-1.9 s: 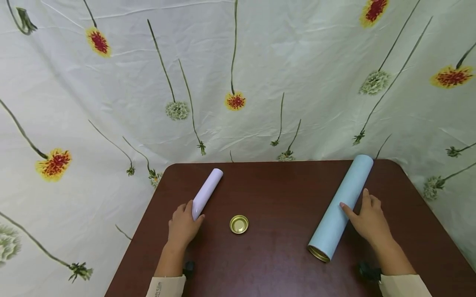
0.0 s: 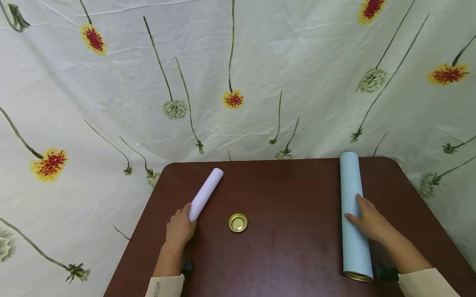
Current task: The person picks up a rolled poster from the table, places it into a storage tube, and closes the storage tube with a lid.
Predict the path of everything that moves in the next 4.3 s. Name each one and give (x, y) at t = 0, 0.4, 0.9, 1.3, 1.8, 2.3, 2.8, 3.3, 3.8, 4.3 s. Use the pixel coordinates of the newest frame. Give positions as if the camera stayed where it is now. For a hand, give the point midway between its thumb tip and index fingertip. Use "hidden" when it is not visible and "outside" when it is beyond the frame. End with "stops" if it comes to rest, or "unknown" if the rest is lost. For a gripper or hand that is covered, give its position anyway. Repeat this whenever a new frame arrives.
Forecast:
rolled pale lavender poster: (199, 203) (199, 204) (199, 205) (202, 205) (203, 206) (204, 205) (209, 200) (218, 198) (228, 199) (238, 199)
light blue storage tube: (354, 212) (357, 214) (365, 213) (373, 213) (372, 217) (372, 217) (372, 213) (368, 209) (364, 207) (362, 206)
left hand: (183, 211) (183, 212) (182, 212) (182, 213) (184, 213) (185, 211) (190, 208) (197, 207) (204, 208) (210, 209)
right hand: (342, 203) (345, 206) (353, 208) (355, 207) (342, 213) (342, 212) (345, 207) (342, 203) (338, 201) (335, 201)

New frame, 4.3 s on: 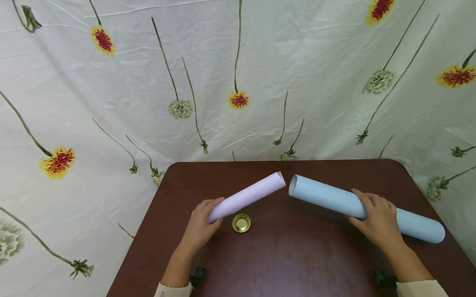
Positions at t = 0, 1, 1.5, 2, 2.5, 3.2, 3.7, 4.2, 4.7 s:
rolled pale lavender poster: (242, 199) (251, 202) (252, 204) (250, 205) (248, 205) (249, 203) (250, 202) (253, 203) (258, 204)
light blue storage tube: (367, 209) (365, 209) (365, 211) (364, 212) (361, 215) (357, 217) (355, 217) stops
left hand: (214, 209) (218, 209) (219, 210) (217, 209) (214, 205) (208, 195) (208, 194) (210, 194) (214, 196)
right hand: (340, 203) (338, 205) (337, 207) (336, 209) (334, 213) (331, 214) (328, 215) stops

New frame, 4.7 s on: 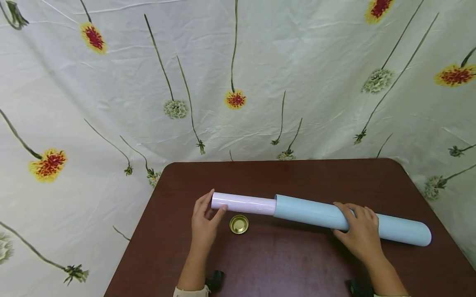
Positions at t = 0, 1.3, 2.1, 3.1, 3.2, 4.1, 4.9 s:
light blue storage tube: (350, 219) (344, 221) (341, 220) (336, 221) (336, 221) (332, 222) (331, 222)
left hand: (211, 198) (219, 201) (226, 203) (235, 207) (236, 207) (245, 212) (249, 213)
right hand: (324, 217) (318, 218) (315, 218) (310, 218) (310, 218) (306, 219) (305, 220)

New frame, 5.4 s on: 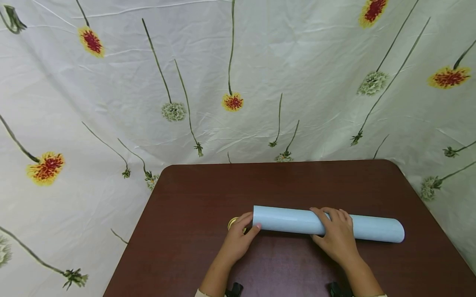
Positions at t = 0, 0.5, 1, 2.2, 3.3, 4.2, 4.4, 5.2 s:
light blue storage tube: (329, 223) (329, 223) (336, 223) (337, 225) (328, 224) (319, 226) (317, 228) (315, 228)
round gold metal lid: (236, 225) (236, 225) (237, 226) (237, 223) (242, 216) hidden hidden hidden
left hand: (252, 218) (245, 217) (233, 221) (235, 219) (239, 210) (239, 207) (239, 208) (245, 213)

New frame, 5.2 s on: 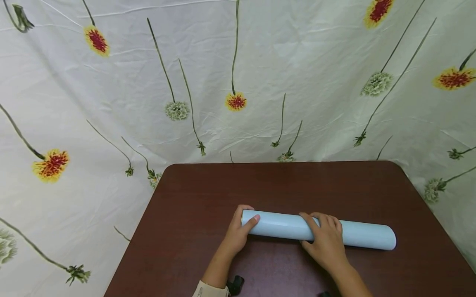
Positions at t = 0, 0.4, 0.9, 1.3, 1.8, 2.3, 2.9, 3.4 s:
light blue storage tube: (317, 229) (317, 229) (312, 227) (301, 221) (289, 216) (283, 215) (280, 213) (279, 211)
left hand: (247, 213) (246, 213) (240, 211) (230, 204) (217, 203) (212, 204) stops

